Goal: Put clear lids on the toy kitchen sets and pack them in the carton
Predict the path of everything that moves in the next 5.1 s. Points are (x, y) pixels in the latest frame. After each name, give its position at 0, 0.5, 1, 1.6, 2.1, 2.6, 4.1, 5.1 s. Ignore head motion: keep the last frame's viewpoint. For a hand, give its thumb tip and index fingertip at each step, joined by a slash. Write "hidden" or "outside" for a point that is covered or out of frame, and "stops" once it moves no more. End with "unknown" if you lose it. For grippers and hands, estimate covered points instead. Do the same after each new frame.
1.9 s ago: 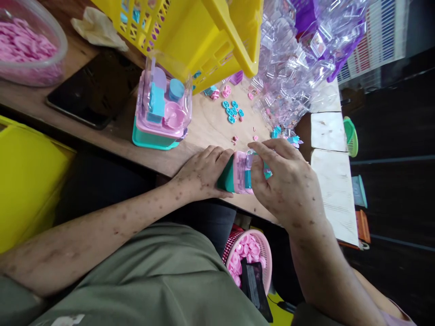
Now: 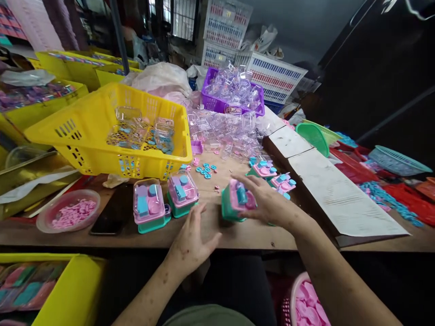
pink and teal toy kitchen set: (237, 201) (230, 220) (228, 218) (226, 216) (226, 216) (227, 216) (227, 216) (234, 216)
clear plastic lid: hidden hidden (212, 136) (224, 211) (224, 213) (221, 212) (231, 211) (217, 142)
left hand: (213, 232)/(207, 204) (229, 247)/(219, 197) (229, 244)/(215, 192) (232, 240)/(219, 195) (232, 242)/(218, 195) (233, 240)/(221, 199) (235, 246)/(218, 196) (229, 233)/(223, 201)
right hand: (236, 213)/(228, 177) (202, 156)/(185, 148) (209, 147)/(204, 130) (216, 212)/(212, 195) (221, 210)/(213, 196) (222, 212)/(211, 199) (229, 205)/(225, 188) (207, 147)/(210, 130)

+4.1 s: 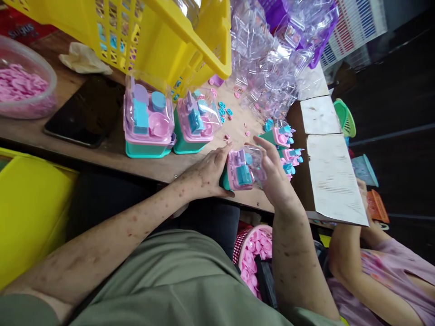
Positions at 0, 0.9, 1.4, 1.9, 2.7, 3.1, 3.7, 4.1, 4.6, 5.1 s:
pink and teal toy kitchen set: (237, 170) (237, 174) (234, 175) (231, 176) (232, 178) (231, 174) (228, 174) (225, 172) (231, 171) (236, 172)
clear plastic lid: (251, 168) (308, 48) outside hidden hidden hidden hidden hidden hidden hidden
clear plastic lid: hidden hidden hidden hidden hidden (247, 135) (253, 149) (258, 160) (245, 169) (250, 170)
left hand: (231, 198)/(238, 145) (229, 185)/(232, 153) unknown
right hand: (256, 160)/(250, 139) (299, 43)/(294, 20) outside outside (248, 106)/(252, 89) (242, 129)/(243, 122) (241, 163)/(242, 142) (258, 166)/(255, 145) (242, 174)/(243, 144) (244, 170)/(239, 144)

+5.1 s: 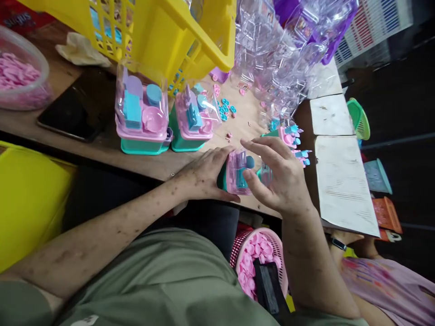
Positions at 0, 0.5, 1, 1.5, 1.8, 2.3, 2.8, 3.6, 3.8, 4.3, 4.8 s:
pink and teal toy kitchen set: (236, 172) (238, 173) (237, 173) (227, 150) (226, 136) stops
pink and teal toy kitchen set: (290, 176) (290, 176) (290, 176) (290, 176) (278, 180) (255, 181) (253, 185) stops
clear plastic lid: (250, 170) (253, 171) (245, 169) (239, 142) (238, 126) stops
clear plastic lid: hidden hidden hidden hidden hidden (271, 113) (324, 117) (268, 181) stops
left hand: (237, 201)/(240, 151) (237, 199)/(238, 154) (235, 199)/(235, 144) (226, 184)/(241, 176) (233, 194)/(251, 171) (239, 202)/(252, 157) (240, 203)/(255, 160) (247, 204)/(252, 162) stops
right hand: (243, 171)/(238, 142) (244, 172)/(237, 144) (249, 168)/(255, 136) (283, 139)/(281, 128) (268, 183)/(268, 170) (265, 96)/(270, 96) (316, 137)/(325, 80) (264, 183)/(253, 165) (260, 177)/(254, 163) (262, 178)/(263, 151) (257, 179)/(258, 153)

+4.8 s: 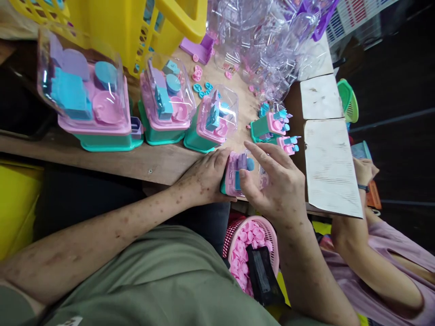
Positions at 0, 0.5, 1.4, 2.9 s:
pink and teal toy kitchen set: (236, 175) (235, 175) (241, 174) (246, 181)
right hand: (241, 170)/(240, 142) (243, 172)/(239, 147) (252, 148)/(241, 146) (256, 129)/(244, 127)

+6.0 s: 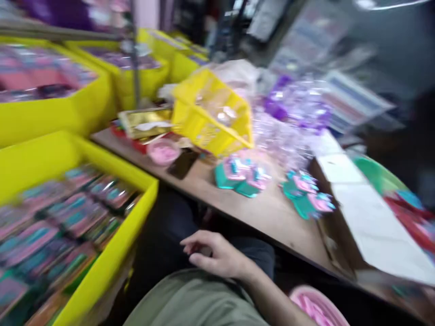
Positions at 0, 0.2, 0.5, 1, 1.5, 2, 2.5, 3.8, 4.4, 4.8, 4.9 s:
pink and teal toy kitchen set: (298, 185) (298, 185) (298, 185) (292, 195) (273, 213) (278, 213) (282, 212) (276, 215) stops
pink and teal toy kitchen set: (315, 205) (315, 205) (315, 205) (305, 213) (305, 218) stops
clear plastic lid: hidden hidden hidden hidden (317, 159) (301, 162) (333, 161) (288, 208) (280, 205) stops
right hand: (193, 263)/(183, 247) (200, 260)/(192, 239) (306, 191)/(306, 183) (292, 195)/(302, 180) (309, 167)/(315, 161) (303, 160)/(302, 157) (322, 158)/(320, 148) (284, 208)/(280, 192) (283, 207)/(275, 189) (280, 210)/(273, 195) (281, 208)/(273, 194)

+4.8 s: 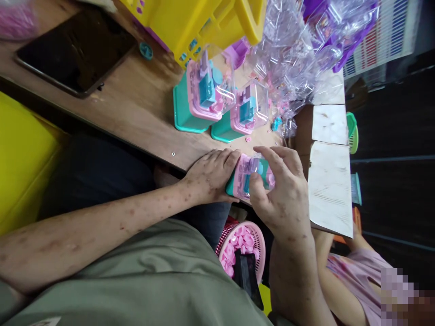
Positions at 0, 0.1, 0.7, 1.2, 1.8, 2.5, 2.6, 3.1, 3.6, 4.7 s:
pink and teal toy kitchen set: (243, 177) (242, 177) (244, 176) (247, 178) (237, 174) (196, 142) stops
pink and teal toy kitchen set: (270, 173) (270, 173) (270, 173) (270, 173) (270, 173) (270, 173) (270, 173) (250, 167) (250, 169) (253, 174)
clear plastic lid: (258, 174) (259, 175) (260, 175) (261, 179) (253, 176) (206, 134) stops
clear plastic lid: hidden hidden hidden hidden hidden (277, 108) (274, 101) (349, 122) (305, 183) (278, 171)
left hand: (235, 198)/(243, 155) (235, 199)/(242, 155) (235, 198)/(242, 155) (234, 200)/(245, 157) (221, 187)/(238, 146) (217, 217)/(238, 214) (226, 208)/(251, 196) (242, 183)/(267, 142) (244, 190)/(262, 145) (245, 192)/(262, 154)
right hand: (252, 175)/(249, 150) (254, 172)/(249, 149) (257, 165)/(244, 149) (265, 170)/(254, 148) (263, 164)/(270, 134) (285, 123)/(290, 110) (264, 108)/(282, 85) (351, 124)/(337, 104) (282, 195)/(297, 161) (270, 168)/(270, 142)

